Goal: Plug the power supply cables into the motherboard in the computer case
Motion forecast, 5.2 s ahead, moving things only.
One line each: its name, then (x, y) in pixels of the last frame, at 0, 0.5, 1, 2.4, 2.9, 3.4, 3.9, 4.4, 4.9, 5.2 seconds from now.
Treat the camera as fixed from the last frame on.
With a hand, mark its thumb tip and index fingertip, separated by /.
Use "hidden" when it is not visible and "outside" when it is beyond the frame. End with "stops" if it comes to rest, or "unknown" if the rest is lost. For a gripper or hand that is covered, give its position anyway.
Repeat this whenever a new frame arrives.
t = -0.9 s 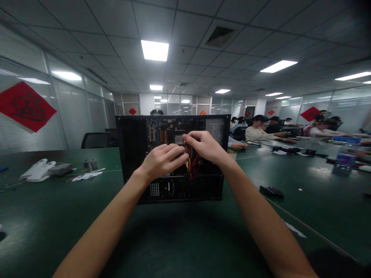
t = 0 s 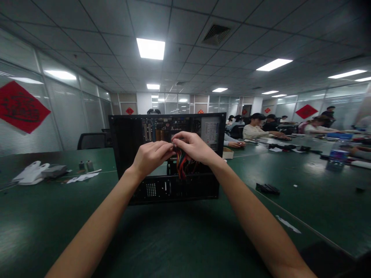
multicolored power cable bundle: (181, 160) (172, 157) (174, 161) (175, 166) stops
left hand: (174, 153)/(173, 149) (166, 151)/(166, 147) (169, 156)/(171, 155) (170, 160)/(170, 161) (170, 160)/(171, 161) unknown
right hand: (172, 142)/(171, 142) (174, 141)/(168, 141) (184, 156)/(180, 156) (182, 164)/(181, 163) (179, 158)/(177, 159) (179, 160)/(177, 160) (179, 159)/(176, 159) (181, 159)/(178, 160) (180, 159)/(179, 159) (183, 160)/(181, 160)

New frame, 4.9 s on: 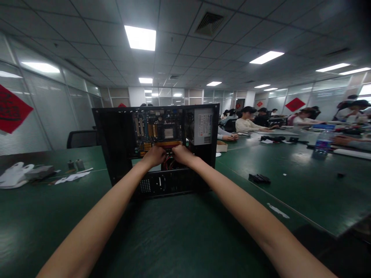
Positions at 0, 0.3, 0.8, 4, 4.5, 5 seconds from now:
black computer case: (159, 151) (159, 151) (159, 151) (130, 162) (131, 162) (136, 161)
right hand: (175, 154)/(173, 155) (178, 155)/(175, 155) (178, 156)/(175, 154) (90, 215)/(96, 207) (91, 220)/(98, 211) (96, 222)/(102, 211)

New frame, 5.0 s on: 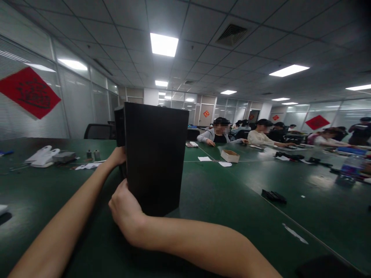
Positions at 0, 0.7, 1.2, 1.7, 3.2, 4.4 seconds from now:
black computer case: (152, 158) (170, 152) (174, 150) (176, 156) (183, 156) (183, 156)
multicolored power cable bundle: hidden (185, 159) (185, 159) (185, 159) (190, 148) (195, 157)
left hand: (129, 152)/(132, 153) (159, 155)/(158, 156) (171, 160)/(163, 164) (174, 175)/(171, 172) (184, 159)/(194, 136) (186, 159)/(194, 144)
right hand: (114, 208)/(119, 199) (192, 174)/(196, 174) (197, 168)/(202, 167) (206, 175)/(212, 175) (191, 150)/(195, 155) (186, 155)/(191, 160)

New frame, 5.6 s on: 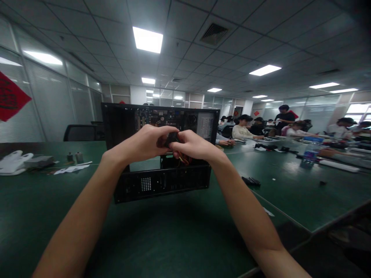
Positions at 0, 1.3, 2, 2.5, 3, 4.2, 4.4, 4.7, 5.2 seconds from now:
multicolored power cable bundle: (177, 149) (168, 148) (168, 157) stops
left hand: (171, 148)/(179, 133) (162, 139)/(164, 137) (164, 155)/(165, 157) stops
right hand: (171, 148)/(173, 152) (171, 139)/(165, 136) (173, 156)/(172, 154) (172, 159)/(173, 158) (172, 160)/(172, 158) (171, 153)/(168, 152) stops

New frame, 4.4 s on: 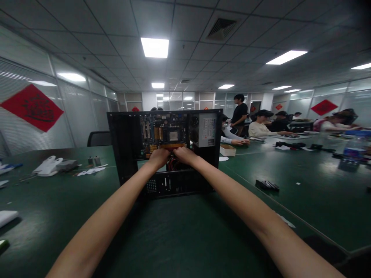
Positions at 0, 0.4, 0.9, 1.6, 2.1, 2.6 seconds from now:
left hand: (168, 157)/(169, 158) (170, 156)/(170, 157) (170, 156)/(170, 158) (169, 155)/(170, 157) (167, 163)/(161, 176) (161, 153)/(157, 164)

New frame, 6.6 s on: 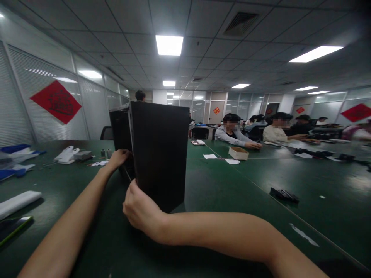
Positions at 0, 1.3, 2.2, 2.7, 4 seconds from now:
black computer case: (152, 154) (181, 148) (179, 151) stops
multicolored power cable bundle: hidden (187, 159) (176, 163) (182, 149) (191, 148)
left hand: (129, 153)/(131, 157) (165, 168)/(159, 170) (172, 170)/(171, 170) (181, 154)/(177, 151) (187, 154)/(192, 139)
right hand: (124, 212)/(128, 202) (207, 169)/(211, 168) (177, 161)/(180, 161) (179, 148)/(188, 154) (187, 145)/(194, 151)

